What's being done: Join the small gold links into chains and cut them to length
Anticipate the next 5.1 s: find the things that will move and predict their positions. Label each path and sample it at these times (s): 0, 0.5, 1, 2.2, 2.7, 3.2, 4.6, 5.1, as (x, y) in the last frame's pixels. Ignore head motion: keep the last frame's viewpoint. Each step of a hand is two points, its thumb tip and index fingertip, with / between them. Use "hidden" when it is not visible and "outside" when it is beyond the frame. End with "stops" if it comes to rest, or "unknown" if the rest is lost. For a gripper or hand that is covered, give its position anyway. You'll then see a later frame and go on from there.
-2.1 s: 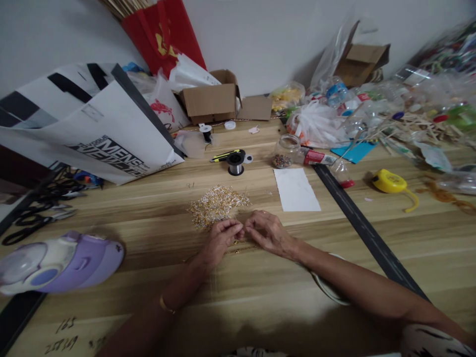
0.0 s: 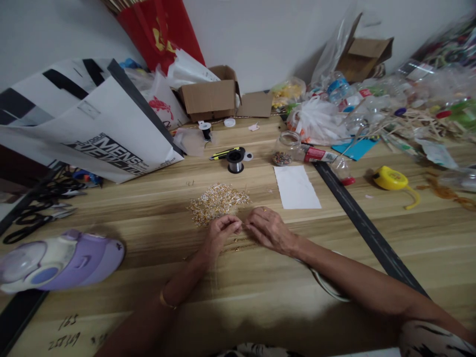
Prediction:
left hand: (242, 224)/(241, 228) (242, 225)/(241, 227) (242, 226)/(241, 227) (242, 226)/(241, 223) (243, 227)/(241, 228) (243, 227)/(240, 229) (263, 173)/(265, 174) (263, 173)/(265, 175)
right hand: (249, 226)/(248, 229) (248, 227)/(248, 229) (248, 227)/(246, 230) (251, 216)/(252, 219) (247, 227)/(247, 229) (246, 227)/(246, 228) (251, 221)/(250, 226) (250, 221)/(249, 226)

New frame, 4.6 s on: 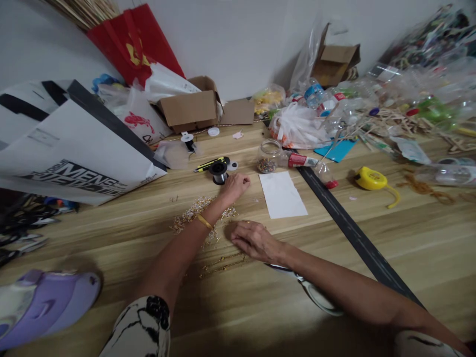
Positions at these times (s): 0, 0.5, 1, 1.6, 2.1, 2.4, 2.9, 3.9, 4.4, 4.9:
small gold link chain: (231, 239) (230, 240) (231, 240) (230, 249) stops
left hand: (248, 184)/(250, 184) (248, 183)/(250, 185) (244, 178)/(244, 179) (216, 234)/(213, 238) (224, 240)/(223, 245) (226, 241)/(225, 246) stops
right hand: (235, 239)/(234, 245) (234, 240)/(234, 245) (235, 240)/(234, 245) (233, 248)/(234, 253) stops

